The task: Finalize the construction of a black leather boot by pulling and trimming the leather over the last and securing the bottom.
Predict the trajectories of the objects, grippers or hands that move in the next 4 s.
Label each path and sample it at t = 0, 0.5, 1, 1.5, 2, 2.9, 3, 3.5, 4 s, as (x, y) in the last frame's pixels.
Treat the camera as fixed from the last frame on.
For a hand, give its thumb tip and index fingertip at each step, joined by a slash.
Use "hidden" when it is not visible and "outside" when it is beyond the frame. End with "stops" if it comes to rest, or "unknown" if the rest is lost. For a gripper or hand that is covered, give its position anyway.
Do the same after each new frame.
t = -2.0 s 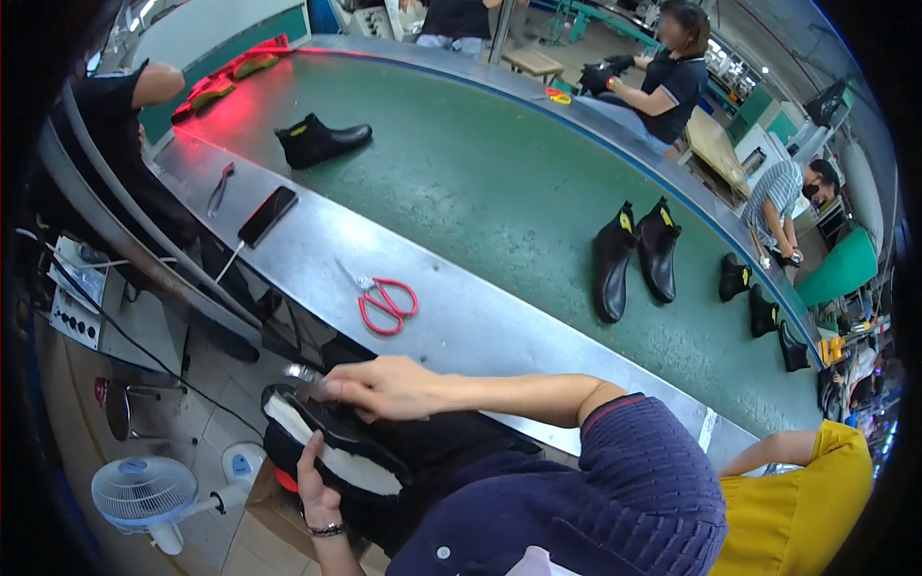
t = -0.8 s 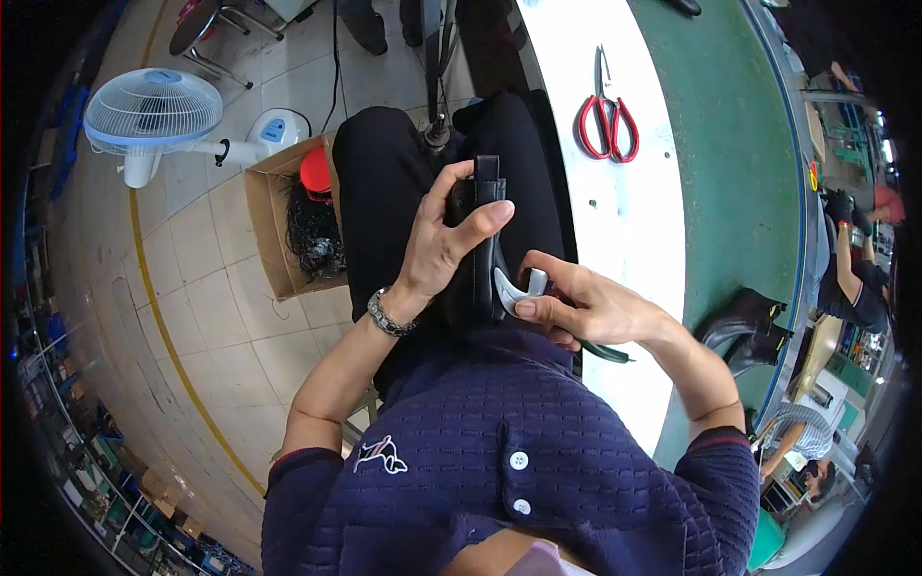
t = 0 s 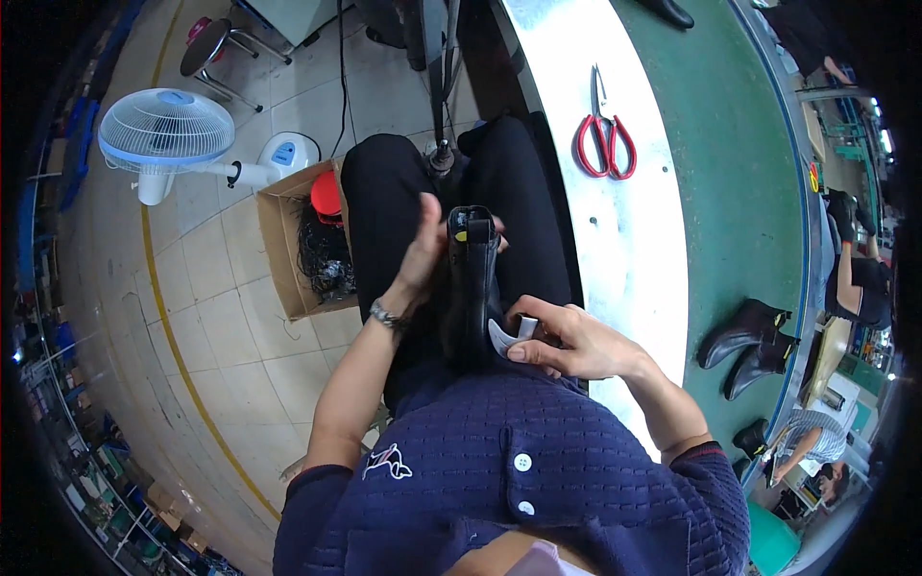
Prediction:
black leather ankle boot: (470, 288) (535, 292) (628, 252) (766, 245) (761, 253) (755, 241) (755, 240) (749, 241) (753, 250)
green-handled lasting pliers: (521, 340) (639, 282) stops
left hand: (426, 198)/(489, 217) (481, 193)/(519, 224) (542, 127)/(553, 180) (492, 130)/(525, 149) (546, 123)/(583, 151) (548, 148)/(572, 173) (554, 156)/(574, 180) (515, 167)/(534, 192) (524, 190)/(547, 212)
right hand: (511, 354)/(514, 330) (636, 295)/(639, 265) (570, 336)/(576, 254) (697, 255)/(695, 255) (686, 231)/(709, 238) (708, 213)/(724, 246) (709, 214)/(723, 245) (711, 224)/(723, 245) (715, 247)/(724, 255)

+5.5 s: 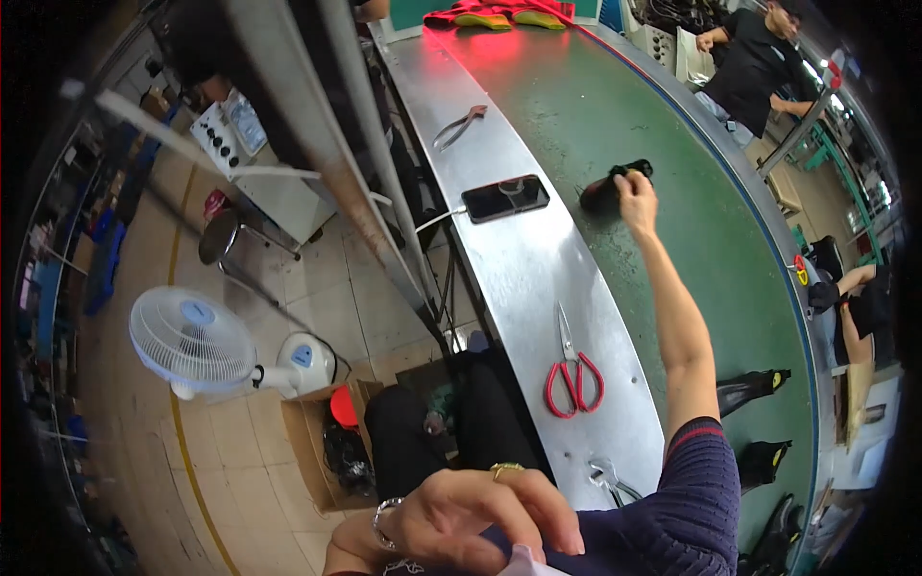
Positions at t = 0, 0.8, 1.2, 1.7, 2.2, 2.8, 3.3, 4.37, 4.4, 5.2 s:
black leather ankle boot: (612, 190) (508, 549) (423, 486) (419, 504) (439, 494) (439, 493) (439, 502) (447, 495) stops
green-handled lasting pliers: (611, 482) (611, 482) (614, 482) (618, 481) (510, 469) (471, 453) (469, 449) (431, 433) (437, 432) (467, 427)
left hand: (490, 557)/(529, 554) (510, 530)/(483, 455) (451, 533)/(415, 465) (400, 463)/(424, 457) (432, 445)/(424, 413) (426, 415)/(435, 395) (423, 425)/(430, 400) (422, 419)/(428, 397) (420, 419)/(425, 397) (418, 444)/(411, 402)
right hand: (621, 175)/(628, 182) (536, 456)/(531, 458) (575, 454)/(588, 424) (615, 476)/(616, 464) (516, 494)/(512, 433) (462, 466)/(468, 417) (481, 476)/(473, 428) (465, 446)/(432, 401) (470, 446)/(434, 402) (489, 457)/(469, 409)

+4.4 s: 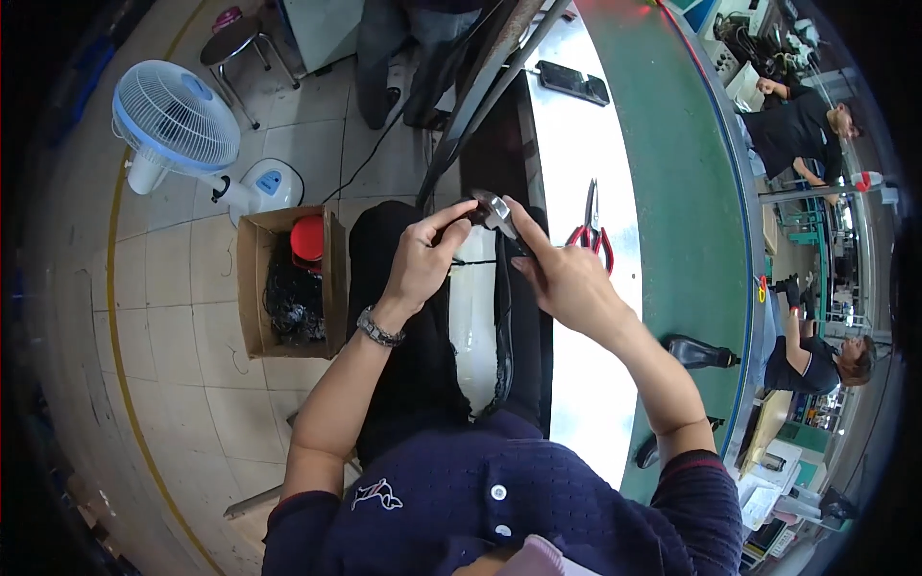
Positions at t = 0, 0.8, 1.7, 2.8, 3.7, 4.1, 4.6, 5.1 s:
black leather ankle boot: (478, 314) (471, 310) (472, 311) (478, 313) (474, 315) (547, 246) (550, 226) (536, 235)
green-handled lasting pliers: (506, 225) (525, 236) (588, 351) (588, 351) (588, 351) (585, 346) (611, 322) (603, 269)
red-handled scissors: (591, 235) (591, 235) (592, 247) (566, 380) (627, 292) (668, 293) stops
left hand: (466, 219)/(474, 200) (461, 243)/(453, 203) (443, 253)/(440, 250) (445, 260)/(445, 249) (471, 318)/(486, 279) (565, 252)/(565, 219) (571, 200)/(557, 198) (537, 273)/(552, 197)
right hand: (526, 255)/(519, 188) (529, 280)/(537, 215) (579, 267)/(589, 259) (520, 349)/(510, 390) (615, 305)/(625, 292) (578, 367)/(598, 348) (600, 332)/(595, 316) (596, 279)/(585, 232)

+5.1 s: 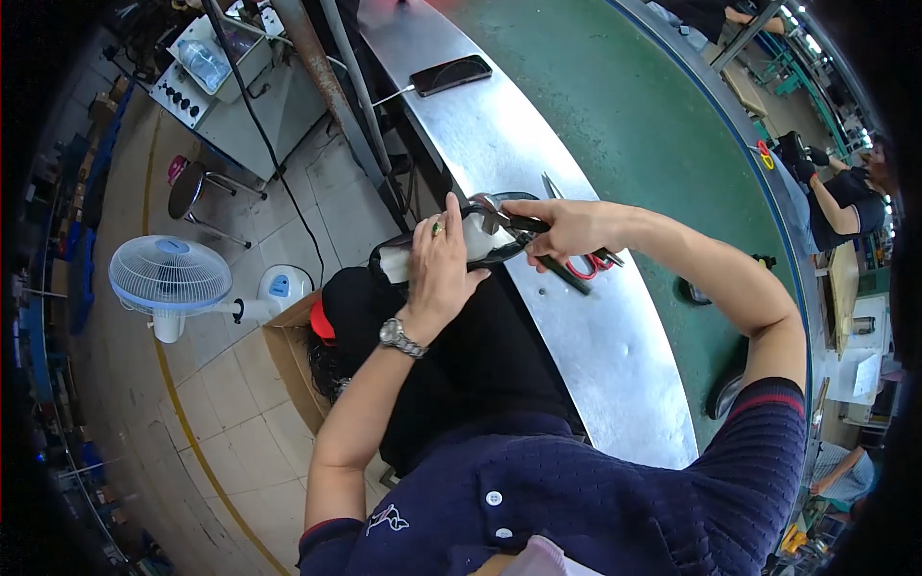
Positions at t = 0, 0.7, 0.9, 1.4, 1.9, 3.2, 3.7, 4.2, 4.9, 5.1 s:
green-handled lasting pliers: (533, 238) (521, 228) (528, 166) (517, 204) (490, 192) (509, 256) (475, 211) (458, 218) (435, 222) (426, 211)
left hand: (482, 271)/(454, 198) (486, 265)/(473, 217) (489, 263)/(473, 218) (486, 258)/(471, 213) (489, 253)/(471, 211) (457, 262)/(445, 209) (451, 255)/(447, 222) (458, 255)/(450, 225) (430, 269)/(412, 230) (428, 272)/(395, 227)
right hand: (528, 251)/(507, 211) (564, 247)/(527, 208) (538, 217)/(525, 173) (524, 223)/(517, 185) (510, 219)/(496, 171) (504, 270)/(489, 243) (505, 236)/(479, 185) (485, 244)/(461, 190) (462, 249)/(443, 192) (450, 253)/(431, 193)

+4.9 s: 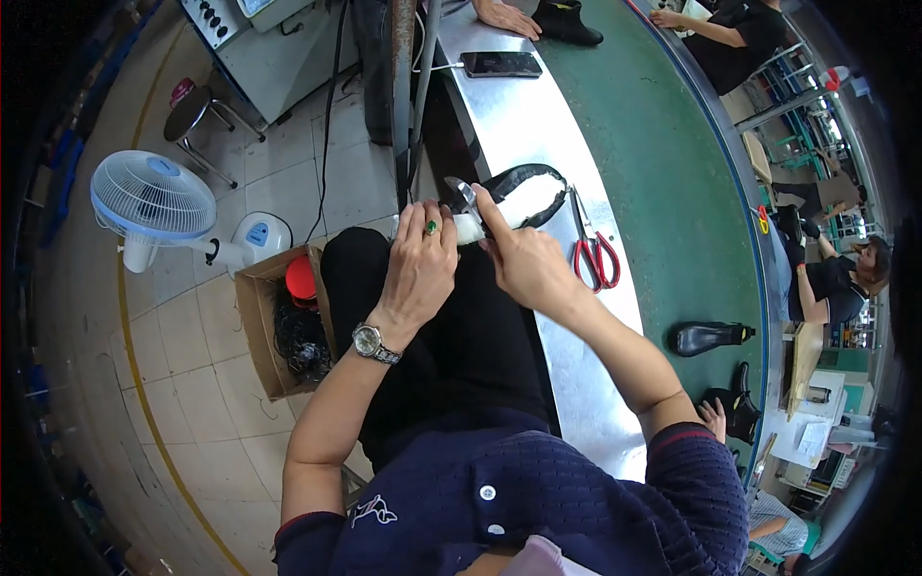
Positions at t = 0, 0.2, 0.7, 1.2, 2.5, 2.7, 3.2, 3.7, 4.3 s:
black leather ankle boot: (483, 212) (475, 213) (479, 209) (432, 303) (428, 314) (429, 313) (434, 316) (431, 323) (424, 314)
green-handled lasting pliers: (471, 204) (467, 192) (434, 198) (466, 261) (435, 336) (437, 331) (415, 204) (421, 237) (410, 266)
left hand: (445, 251)/(441, 207) (446, 253)/(425, 200) (425, 252)/(408, 199) (402, 316)/(369, 260) (373, 296)/(414, 280) (391, 286)/(421, 274) (415, 284)/(425, 251) (411, 280)/(422, 249) (414, 298)/(421, 264)
right hand: (489, 239)/(486, 177) (477, 240)/(476, 175) (463, 250)/(449, 188) (480, 301)/(465, 251) (477, 354)/(432, 315) (481, 349)/(437, 310) (427, 269)/(359, 220) (456, 254)/(406, 214) (450, 291)/(403, 251)

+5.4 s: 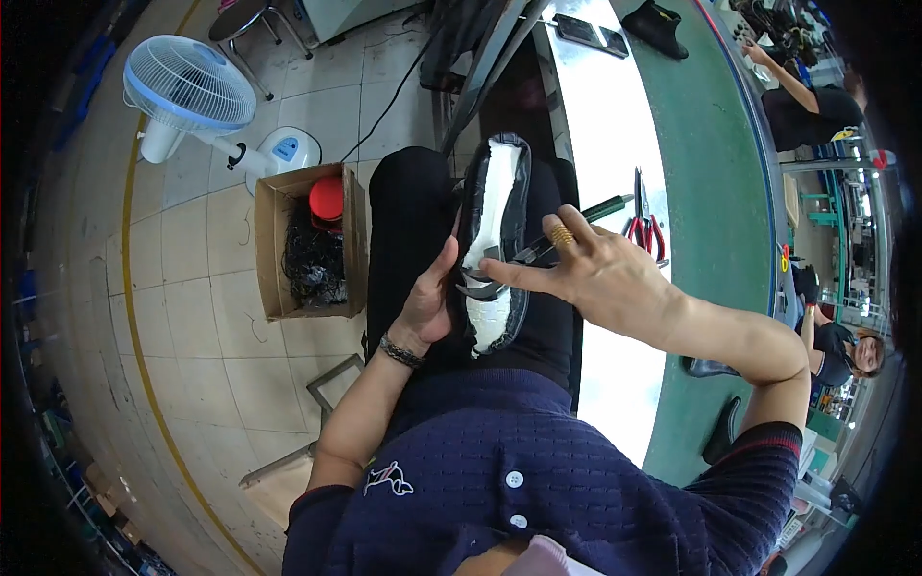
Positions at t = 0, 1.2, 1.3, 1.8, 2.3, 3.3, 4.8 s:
green-handled lasting pliers: (530, 256) (476, 243) (451, 234) (489, 204) (477, 188) (493, 245) (465, 274)
left hand: (442, 235)/(480, 219) (490, 269)/(489, 227) (488, 271)/(489, 228) (492, 263)/(499, 241) (487, 268)/(481, 221) (465, 279)/(487, 246) (506, 318)/(505, 294)
right hand: (567, 256)/(487, 262) (528, 251)/(472, 211) (523, 250)/(465, 198) (526, 238)/(495, 179) (523, 219)/(482, 164) (532, 281)/(499, 228) (541, 302)/(480, 264)

